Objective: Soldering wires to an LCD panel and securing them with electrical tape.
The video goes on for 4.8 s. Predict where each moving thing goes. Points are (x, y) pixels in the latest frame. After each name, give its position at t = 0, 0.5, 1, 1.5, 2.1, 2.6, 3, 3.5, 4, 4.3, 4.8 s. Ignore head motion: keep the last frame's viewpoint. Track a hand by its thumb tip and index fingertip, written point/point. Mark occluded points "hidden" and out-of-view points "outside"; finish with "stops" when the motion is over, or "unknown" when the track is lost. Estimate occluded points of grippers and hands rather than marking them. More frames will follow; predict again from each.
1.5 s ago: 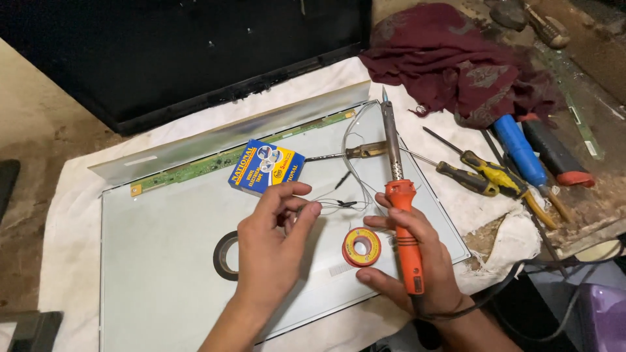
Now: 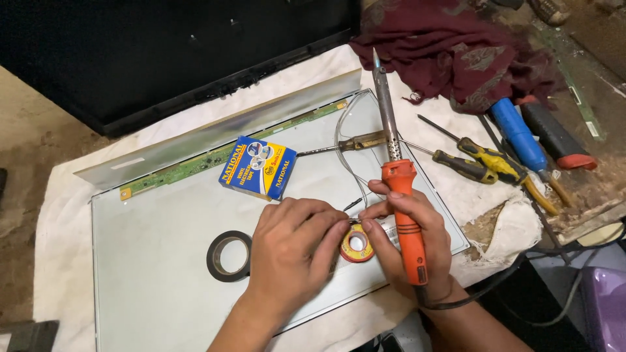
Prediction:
orange-handled soldering iron: (399, 178) (384, 187) (394, 189) (388, 190) (373, 176) (384, 182) (402, 182) (479, 202) (477, 222) (469, 226) (465, 229)
thin gray wire: (346, 219) (294, 188) (292, 188) (318, 196) (299, 184) (294, 193) (331, 210) (329, 214) (330, 221) stops
left hand: (341, 220)/(342, 219) (288, 188)/(289, 183) (287, 188)/(286, 187) (315, 203)/(322, 199) (293, 190)/(298, 183) (293, 189)/(288, 190) (326, 211)/(325, 215) (326, 215)/(326, 222) (324, 224)/(327, 229) (319, 227)/(321, 234) (320, 226)/(321, 234)
right hand: (370, 221)/(391, 200) (355, 241)/(370, 208) (364, 245)/(385, 212) (362, 241)/(381, 211) (354, 238)/(367, 192) (366, 242)/(380, 201) (395, 237)/(401, 204) (540, 230)/(508, 204) (545, 227)/(505, 223) (536, 231)/(498, 225) (529, 232)/(495, 225)

